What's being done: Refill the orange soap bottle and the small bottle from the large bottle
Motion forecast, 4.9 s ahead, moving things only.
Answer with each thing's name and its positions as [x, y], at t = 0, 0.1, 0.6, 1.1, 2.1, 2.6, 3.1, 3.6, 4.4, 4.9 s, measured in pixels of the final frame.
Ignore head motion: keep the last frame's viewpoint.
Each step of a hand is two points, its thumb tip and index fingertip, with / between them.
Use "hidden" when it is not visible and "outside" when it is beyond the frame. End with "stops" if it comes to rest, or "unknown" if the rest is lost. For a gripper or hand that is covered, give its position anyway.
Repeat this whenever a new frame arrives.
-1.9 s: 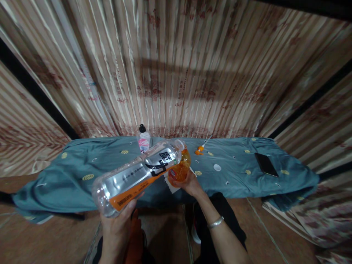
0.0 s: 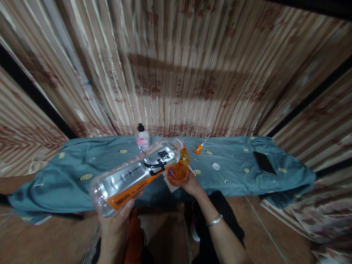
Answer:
left hand: [135, 193]/[123, 181] [134, 193]/[122, 180] [133, 194]/[127, 185] [134, 194]/[123, 182] [134, 194]/[127, 186] [134, 195]/[121, 180] [133, 194]/[126, 185] [135, 194]/[124, 183] [133, 196]/[121, 182] [114, 203]/[120, 185]

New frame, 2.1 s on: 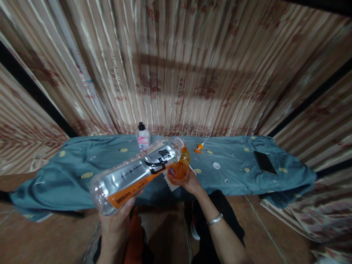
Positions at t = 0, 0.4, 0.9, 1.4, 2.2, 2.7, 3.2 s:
left hand: [134, 192]/[128, 185] [134, 193]/[121, 178] [133, 192]/[126, 184] [135, 192]/[124, 182] [133, 195]/[122, 181] [115, 201]/[121, 183] [125, 196]/[127, 184]

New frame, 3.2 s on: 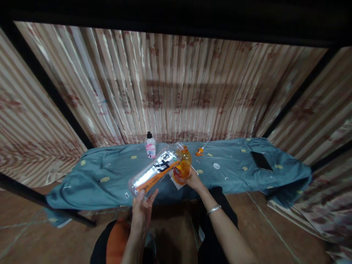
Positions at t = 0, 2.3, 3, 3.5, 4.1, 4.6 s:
large clear bottle with silver and orange label: [156, 170] hidden [153, 166] [151, 166] stops

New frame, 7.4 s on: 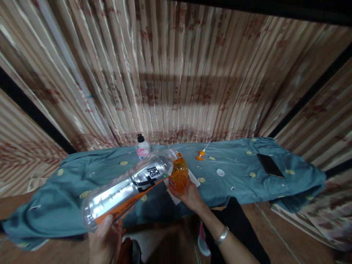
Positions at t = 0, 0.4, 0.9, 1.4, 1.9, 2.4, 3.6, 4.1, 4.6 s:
left hand: [116, 204]/[108, 193] [119, 204]/[109, 190] [119, 205]/[108, 190] [114, 205]/[105, 191] [114, 206]/[102, 192] [113, 205]/[106, 196] [115, 207]/[102, 195] [114, 207]/[103, 193] [114, 207]/[101, 193]

